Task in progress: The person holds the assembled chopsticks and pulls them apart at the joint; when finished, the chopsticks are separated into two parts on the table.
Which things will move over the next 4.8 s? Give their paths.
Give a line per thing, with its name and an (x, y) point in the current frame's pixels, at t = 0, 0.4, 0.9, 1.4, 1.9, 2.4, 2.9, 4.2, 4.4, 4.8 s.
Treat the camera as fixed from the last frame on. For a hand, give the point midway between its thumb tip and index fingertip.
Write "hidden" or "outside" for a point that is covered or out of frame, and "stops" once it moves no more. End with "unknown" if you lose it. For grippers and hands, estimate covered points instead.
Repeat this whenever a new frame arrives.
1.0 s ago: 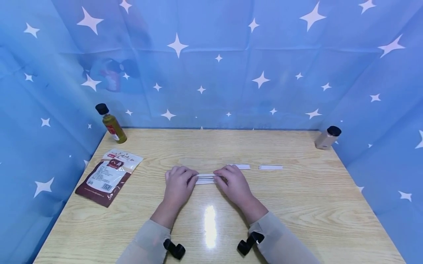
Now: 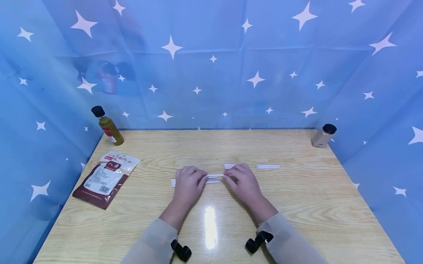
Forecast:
white chopstick handle half: (208, 175) (218, 176) (230, 178) (242, 175) (243, 174) (240, 173) (241, 172) stops
white chopstick tip half: (222, 175) (233, 176) (246, 179) (259, 175) (261, 175) (265, 172) (266, 171) (269, 168) stops
left hand: (213, 176) (223, 176) (235, 179) (246, 176) (246, 175) (243, 174) (245, 173) (245, 170) stops
right hand: (228, 177) (239, 178) (252, 181) (263, 177) (263, 177) (268, 175) (271, 173) (275, 170) stops

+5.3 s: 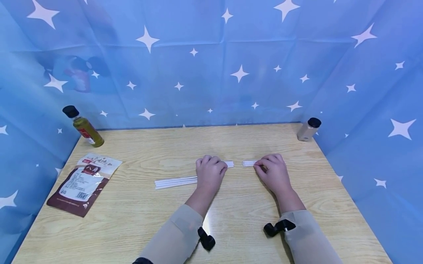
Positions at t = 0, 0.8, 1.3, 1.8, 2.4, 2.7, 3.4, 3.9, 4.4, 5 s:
white chopstick handle half: (169, 180) (169, 180) (169, 180) (169, 180) (171, 184) (171, 184) (172, 183) (178, 181) (193, 181) (211, 176)
white chopstick tip half: (191, 177) (191, 177) (191, 177) (191, 177) (189, 184) (190, 184) (192, 181) (200, 180) (214, 180) (233, 176)
left hand: (232, 167) (228, 171) (205, 175) (185, 178) (182, 180) (182, 179) (183, 178) (189, 177) (202, 177) (217, 174)
right hand: (261, 166) (256, 167) (228, 176) (206, 177) (204, 179) (205, 179) (206, 177) (212, 175) (225, 177) (240, 175)

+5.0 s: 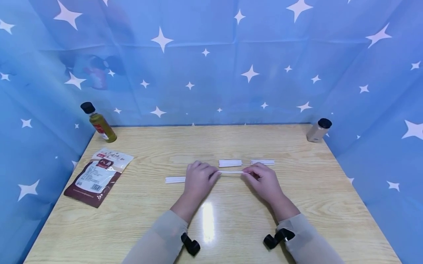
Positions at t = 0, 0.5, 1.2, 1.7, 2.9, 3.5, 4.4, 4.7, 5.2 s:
white chopstick handle half: (221, 172) (233, 169) (239, 169) (238, 169) (235, 166) (235, 166) (239, 164) stops
white chopstick tip half: (243, 172) (254, 171) (255, 171) (255, 171) (263, 166) stops
left hand: (225, 172) (237, 171) (242, 171) (241, 171) (238, 167) (239, 167) (243, 166) stops
right hand: (248, 174) (260, 173) (261, 172) (261, 172) (271, 168) stops

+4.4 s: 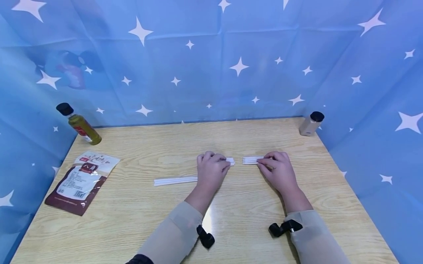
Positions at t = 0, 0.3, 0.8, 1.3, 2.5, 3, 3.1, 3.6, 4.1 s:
left hand: (235, 164) (236, 164) (236, 164) (232, 168) (179, 177) stops
right hand: (264, 163) (264, 163) (263, 163) (265, 164) (259, 163) (224, 169) (217, 171) (197, 179) (198, 179)

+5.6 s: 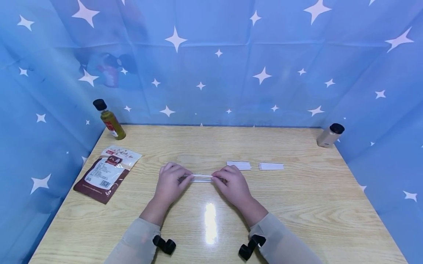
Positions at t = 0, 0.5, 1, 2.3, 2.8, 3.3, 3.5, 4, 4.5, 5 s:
white chopstick handle half: (195, 175) (201, 176) (208, 175) (243, 174) (249, 174) stops
white chopstick tip half: (211, 176) (217, 177) (225, 176) (262, 175) (266, 174) stops
left hand: (197, 176) (204, 177) (212, 177) (248, 175) (254, 175) stops
right hand: (216, 178) (222, 179) (231, 178) (268, 176) (273, 175) stops

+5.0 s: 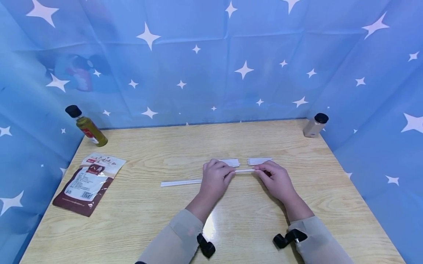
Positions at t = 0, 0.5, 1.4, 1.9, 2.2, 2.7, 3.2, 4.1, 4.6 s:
right hand: (260, 171) (260, 171) (254, 177) (258, 174) (260, 173) (262, 168) stops

